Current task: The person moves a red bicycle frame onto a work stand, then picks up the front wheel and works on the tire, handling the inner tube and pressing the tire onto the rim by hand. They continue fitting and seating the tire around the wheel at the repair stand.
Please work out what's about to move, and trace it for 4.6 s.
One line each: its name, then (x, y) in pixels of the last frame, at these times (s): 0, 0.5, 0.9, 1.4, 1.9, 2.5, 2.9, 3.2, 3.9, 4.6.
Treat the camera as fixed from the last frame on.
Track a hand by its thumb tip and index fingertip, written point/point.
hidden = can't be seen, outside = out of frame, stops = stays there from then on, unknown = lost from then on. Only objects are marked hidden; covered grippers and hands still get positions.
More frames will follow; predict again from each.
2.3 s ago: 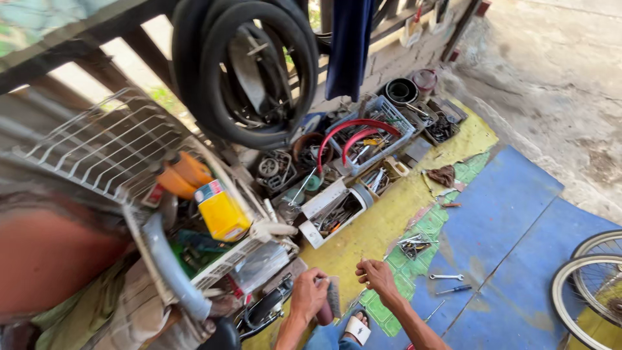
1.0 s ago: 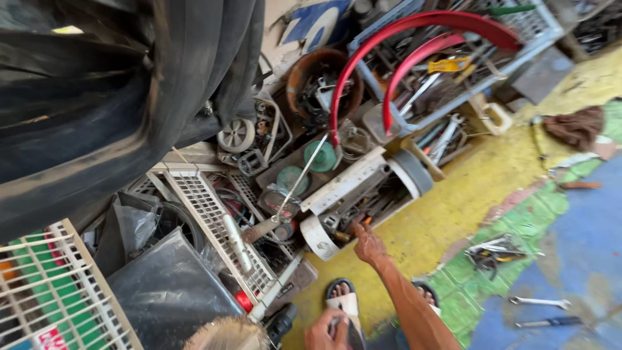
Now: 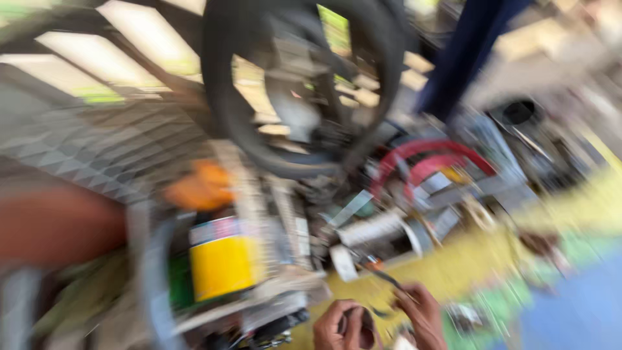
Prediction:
flat rusty metal tool with hooked end: (387, 282) (365, 304) outside outside outside outside outside outside hidden hidden
left hand: (356, 309)/(354, 307) (128, 290)/(136, 283) unknown
right hand: (397, 292)/(395, 286) (365, 312)/(361, 289) (426, 349)/(419, 332) outside outside outside outside outside outside outside

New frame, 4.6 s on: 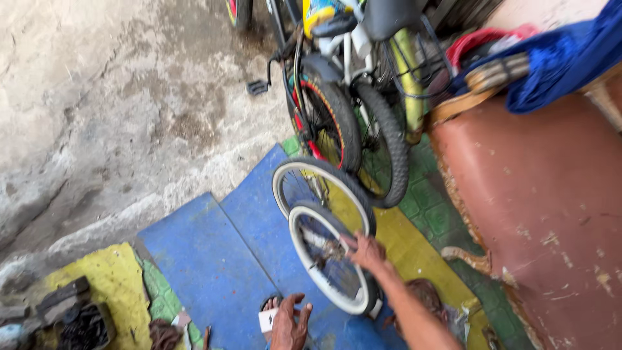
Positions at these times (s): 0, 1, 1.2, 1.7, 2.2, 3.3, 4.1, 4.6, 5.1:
small bicycle wheel with white rim and black tire: (330, 259) (301, 273) (313, 253) (364, 264) (415, 261) (361, 195) (298, 331) (357, 229) outside
flat rusty metal tool with hooked end: hidden (327, 311) (362, 331) (499, 326) outside (487, 197) hidden hidden hidden
left hand: (310, 304)/(301, 293) (311, 295)/(297, 290) (348, 291)/(316, 276) outside/(416, 288) unknown
right hand: (347, 251)/(352, 228) (322, 328)/(329, 302) (332, 336)/(351, 312) outside/(493, 318) outside/(594, 340) (481, 225)/(447, 191) outside (396, 288)/(392, 289) outside

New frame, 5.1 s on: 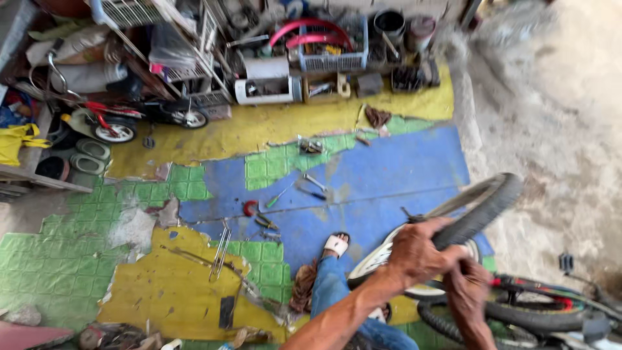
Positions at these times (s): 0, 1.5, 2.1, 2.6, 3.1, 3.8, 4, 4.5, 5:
small bicycle wheel with white rim and black tire: (442, 233) (221, 137) (191, 129) (176, 133) (138, 160) (32, 194) outside outside outside
flat rusty metal tool with hooked end: hidden hidden (210, 148) (202, 141) (185, 171) hidden hidden hidden hidden
left hand: (463, 251)/(452, 223) (224, 137)/(227, 131) (173, 117)/(176, 112) (156, 123)/(155, 118) (125, 151)/(127, 148) (30, 186)/(41, 188) outside outside outside
right hand: (448, 253)/(444, 258) (261, 155)/(262, 162) (209, 146)/(204, 129) (207, 137)/(203, 129) (171, 156)/(171, 157) (119, 185)/(120, 185) (77, 191)/(76, 194) (17, 182)/(19, 183) outside

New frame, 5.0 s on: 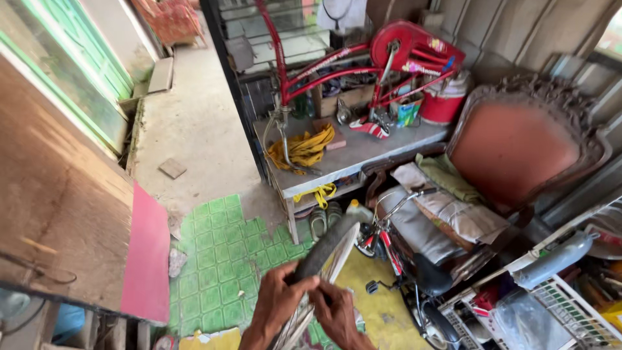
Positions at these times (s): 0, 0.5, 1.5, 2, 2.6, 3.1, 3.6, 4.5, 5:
small bicycle wheel with white rim and black tire: (316, 287) (321, 200) (340, 106) (340, 115) (334, 118) stops
flat rusty metal tool with hooked end: hidden hidden (346, 120) (347, 132) (342, 130) (342, 124) (339, 125) (342, 131) (338, 128)
left hand: (314, 281)/(311, 269) (326, 181)/(326, 180) (348, 92)/(350, 94) (350, 102)/(350, 105) (352, 97)/(346, 102) (348, 96)/(342, 101) (348, 98)/(342, 102) (352, 99)/(347, 104) (349, 103)/(343, 109)
right hand: (314, 289)/(311, 286) (328, 203)/(326, 194) (349, 117)/(347, 115) (347, 132)/(353, 128) (344, 127)/(351, 121) (342, 122)/(346, 119) (340, 121)/(345, 119) (344, 125)/(350, 124) (341, 118)/(342, 117)

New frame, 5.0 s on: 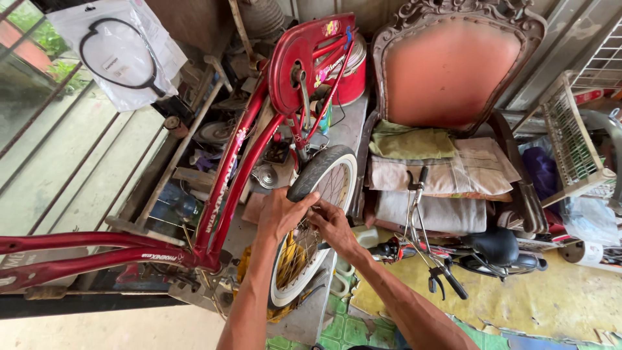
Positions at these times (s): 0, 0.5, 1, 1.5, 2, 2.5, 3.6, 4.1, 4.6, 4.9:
flat rusty metal tool with hooked end: (318, 228) (320, 226) (313, 226) (307, 229) (313, 224) (319, 221) (330, 219) (332, 228) (333, 232) (331, 234)
left hand: (315, 195)/(305, 203) (320, 193)/(312, 203) (315, 185)/(299, 204) (309, 182)/(298, 201) (311, 180)/(299, 201) (312, 185)/(301, 203) (319, 192)/(311, 184) unknown
right hand: (309, 213)/(304, 208) (315, 208)/(309, 208) (313, 213)/(307, 202) (307, 218)/(306, 201) (311, 218)/(309, 204) (319, 216)/(308, 209) (323, 214)/(323, 215) (328, 214)/(326, 217) (327, 217)/(331, 224) (329, 217)/(327, 213)

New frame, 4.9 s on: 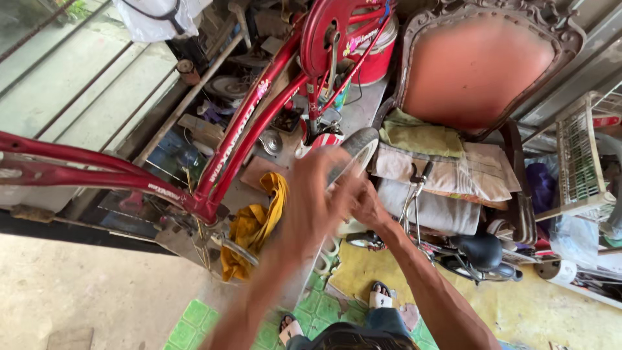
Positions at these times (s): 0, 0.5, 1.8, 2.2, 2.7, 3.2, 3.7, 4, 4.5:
flat rusty metal tool with hooked end: (332, 205) (327, 207) (325, 197) (325, 196) (339, 199) (343, 183) (341, 188) (366, 176) (361, 179)
left hand: (364, 189)/(350, 167) (330, 164)/(319, 172) (330, 141)/(318, 150) (329, 141)/(318, 152) (329, 141)/(317, 150) (331, 141)/(317, 149) stops
right hand: (333, 188)/(331, 184) (325, 200)/(322, 188) (324, 190)/(329, 171) (324, 192)/(328, 173) (344, 194)/(338, 181) (331, 175)/(334, 171) (329, 185)/(336, 183) stops

